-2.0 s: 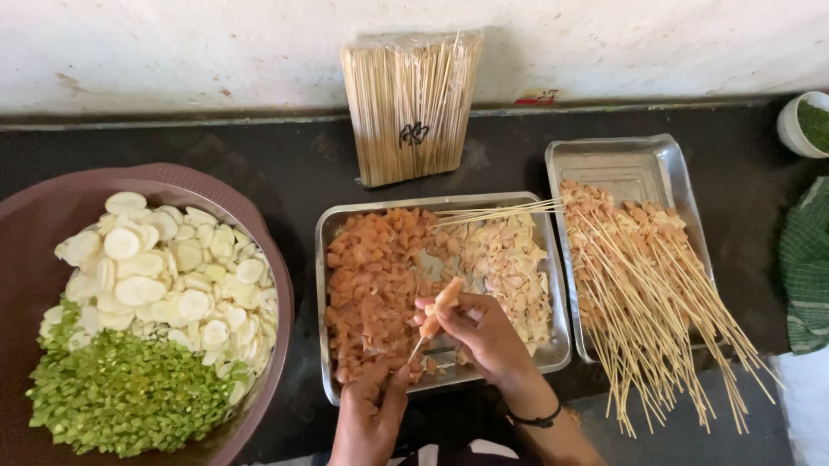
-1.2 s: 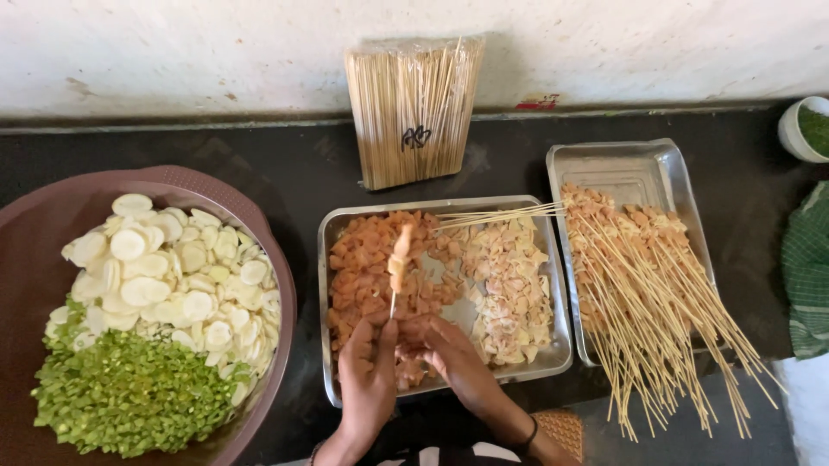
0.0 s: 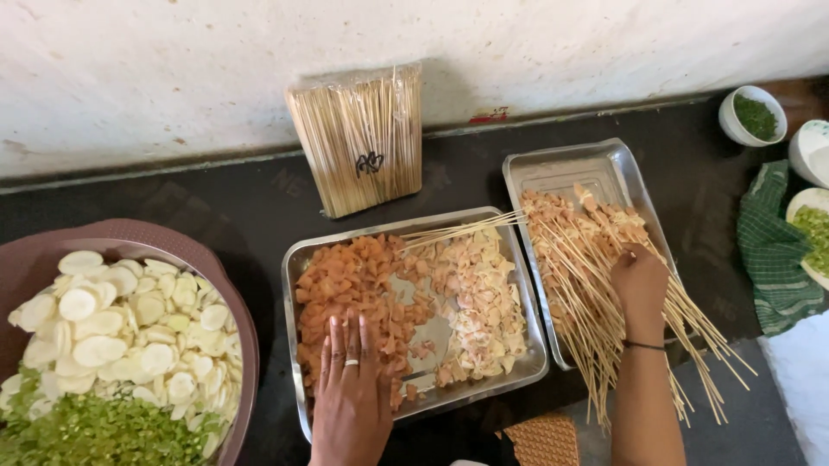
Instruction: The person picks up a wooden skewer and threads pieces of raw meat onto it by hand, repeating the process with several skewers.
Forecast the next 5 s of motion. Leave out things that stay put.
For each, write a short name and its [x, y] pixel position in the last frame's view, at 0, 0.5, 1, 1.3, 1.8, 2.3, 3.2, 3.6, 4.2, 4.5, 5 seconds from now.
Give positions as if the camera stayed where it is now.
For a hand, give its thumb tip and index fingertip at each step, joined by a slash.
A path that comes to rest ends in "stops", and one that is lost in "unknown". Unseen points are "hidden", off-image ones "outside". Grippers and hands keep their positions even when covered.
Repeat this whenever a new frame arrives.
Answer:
thin wooden skewer: hidden hidden [469, 232] [476, 221] [338, 361] [318, 344] [366, 366] [343, 367] [361, 397] [387, 368] [386, 369]
pink raw meat chunk: hidden hidden hidden hidden hidden hidden [398, 295] [397, 308] [410, 282] [417, 283] [417, 289]
left hand: [387, 362]/[359, 323] [388, 363]/[362, 321] [384, 358]/[358, 318] [394, 359]/[364, 319] [326, 355]/[346, 353] [321, 353]/[329, 373] [357, 382]/[366, 380] [343, 388]/[356, 374] [368, 384]/[358, 403] [350, 354]/[367, 347] [385, 384]/[400, 393]
right hand: [627, 250]/[628, 244] [516, 230]/[507, 220] [479, 246]/[474, 241] [483, 230]/[482, 224] [372, 382]/[366, 377] [383, 286]/[377, 275] [407, 303]/[394, 289] [408, 308]/[404, 302] [424, 277]/[414, 270] [432, 278]/[420, 269] [426, 293]/[415, 282]

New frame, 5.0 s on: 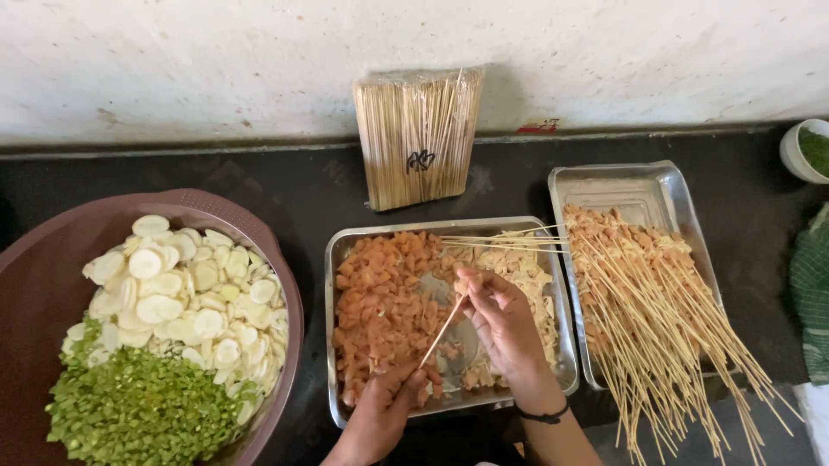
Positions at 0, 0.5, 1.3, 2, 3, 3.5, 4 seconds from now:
thin wooden skewer: [425, 360] [421, 359] [415, 358] [431, 366] [441, 367] [444, 368] [438, 358]
pink raw meat chunk: [464, 285] [465, 293] [451, 283] [461, 290] [469, 303] [469, 311] [452, 317]
left hand: [423, 374]/[436, 385] [418, 378]/[427, 382] [413, 370]/[428, 374] [429, 380]/[445, 386] [439, 386]/[453, 394] [442, 386]/[456, 396] [437, 379]/[455, 382]
right hand: [472, 289]/[461, 278] [471, 296]/[463, 289] [467, 291]/[429, 287] [467, 296]/[446, 301] [489, 297]/[456, 287] [477, 296]/[461, 316] [488, 308]/[432, 293]

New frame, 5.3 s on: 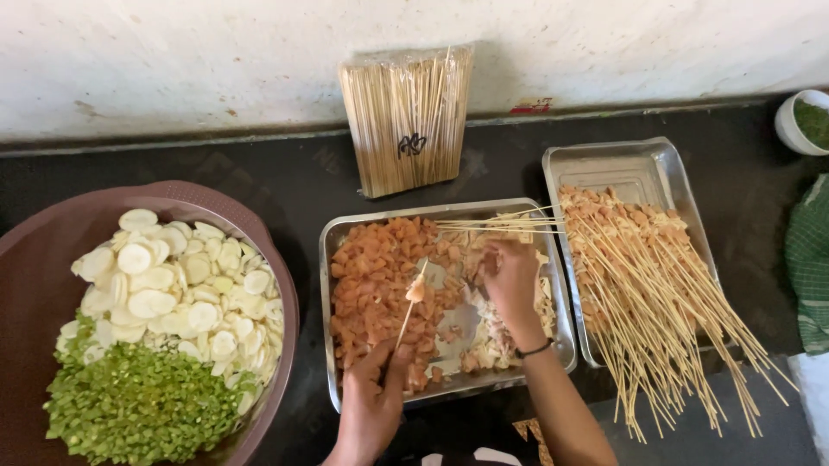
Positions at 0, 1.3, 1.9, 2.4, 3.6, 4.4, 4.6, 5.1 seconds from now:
thin wooden skewer: [402, 333] [428, 338] [427, 347] [425, 334] [425, 332] [412, 335] [420, 338] [421, 338]
pink raw meat chunk: [416, 293] [449, 308] [453, 321] [443, 296] [435, 304] [424, 309] [433, 316] [435, 318]
pale strip of raw chicken skin: hidden [491, 272] [481, 292] [447, 289] [436, 299] [458, 291] [469, 279] [472, 282]
left hand: [403, 351]/[410, 353] [423, 357]/[422, 358] [421, 366]/[418, 354] [423, 350]/[423, 351] [421, 361]/[420, 331] [404, 362]/[405, 332] [406, 372]/[408, 342] [401, 373]/[406, 342]
right hand: [488, 254]/[485, 243] [501, 273]/[490, 269] [484, 294]/[476, 295] [456, 288]/[448, 309] [442, 302]/[424, 307] [465, 298]/[459, 281] [477, 282]/[470, 278] [476, 283]/[471, 281]

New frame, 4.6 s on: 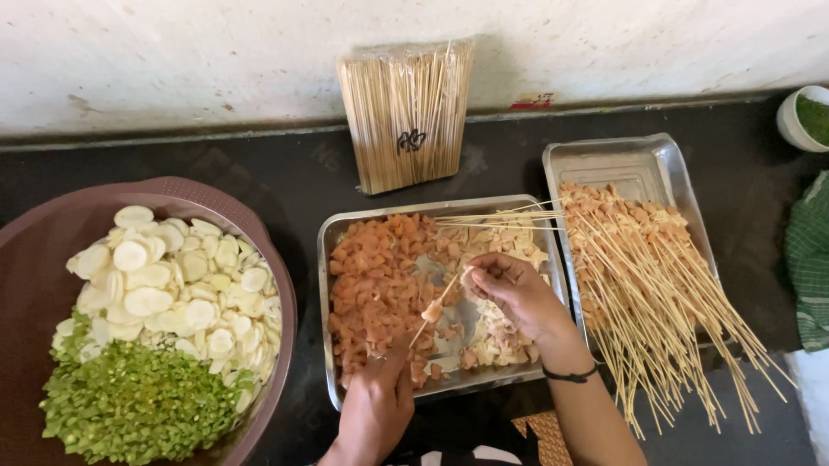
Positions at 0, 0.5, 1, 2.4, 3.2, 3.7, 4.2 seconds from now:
pale strip of raw chicken skin: [468, 274] [470, 278] [470, 289] [460, 279] [452, 272] stops
right hand: [476, 278]/[469, 274] [475, 279]/[470, 277] [478, 295]/[466, 286] [456, 285]/[453, 274] [457, 273]/[452, 266] stops

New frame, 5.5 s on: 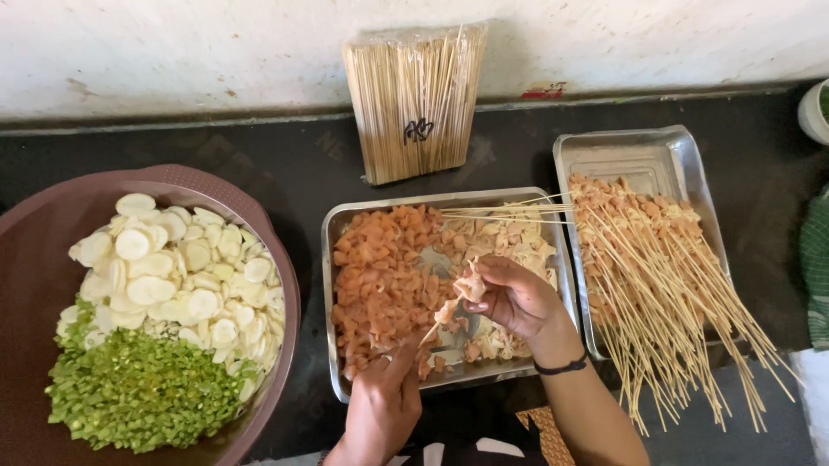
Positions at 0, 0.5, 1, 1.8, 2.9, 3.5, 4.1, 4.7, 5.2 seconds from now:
thin wooden skewer: [426, 337] [425, 333] [421, 332] [418, 334] [420, 335] [424, 342] [433, 339] [439, 347] [439, 349]
pale strip of raw chicken skin: [469, 285] [464, 279] [460, 276] [454, 278] [451, 283] [444, 292] [452, 293] [455, 300] [453, 305]
left hand: [407, 369]/[418, 331] [408, 362]/[413, 333] [409, 359]/[413, 334] [406, 362]/[410, 337] [407, 367]/[411, 333] [417, 370]/[419, 349] [424, 366]/[430, 345] [437, 368]/[445, 347] [437, 370]/[443, 349]
right hand: [487, 265]/[480, 277] [482, 273]/[473, 272] [469, 276]/[462, 264] [462, 278]/[460, 268] [460, 276]/[450, 275] [452, 286]/[442, 284] [463, 278]/[448, 277] [472, 285]/[454, 286] [468, 290]/[450, 291]

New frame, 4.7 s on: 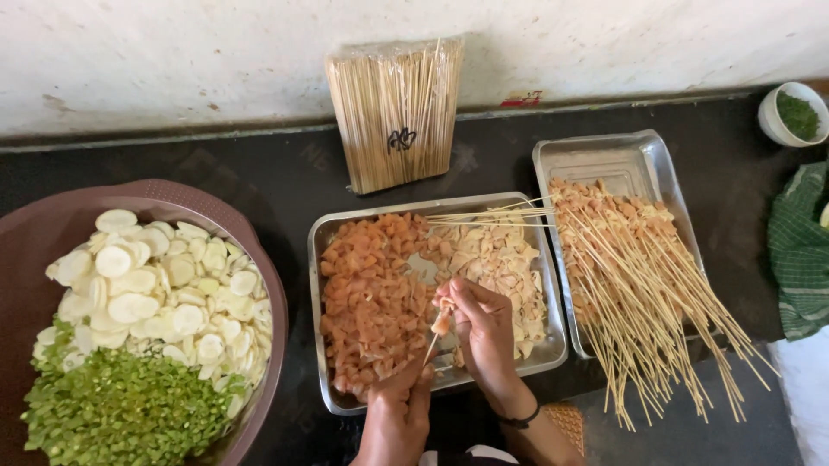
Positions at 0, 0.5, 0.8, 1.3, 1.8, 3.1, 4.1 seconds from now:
thin wooden skewer: [430, 349] [430, 352] [431, 351] [430, 352] [424, 348] [378, 323] [390, 332]
pink raw meat chunk: [442, 324] [440, 327] [442, 325] [441, 326] [436, 320] [388, 294] [404, 301]
pale strip of raw chicken skin: [444, 303] [442, 308] [442, 307] [441, 309] [442, 299] [392, 274] [411, 284]
left hand: [429, 371]/[436, 350] [429, 373]/[434, 352] [428, 372]/[435, 349] [427, 373]/[435, 351] [425, 369]/[428, 350] [378, 344]/[380, 327] [388, 349]/[388, 338]
right hand: [460, 287]/[443, 289] [456, 292]/[439, 294] [455, 293]/[439, 295] [453, 297]/[438, 295] [451, 305]/[434, 294] [435, 290]/[427, 283] [424, 299]/[424, 292]

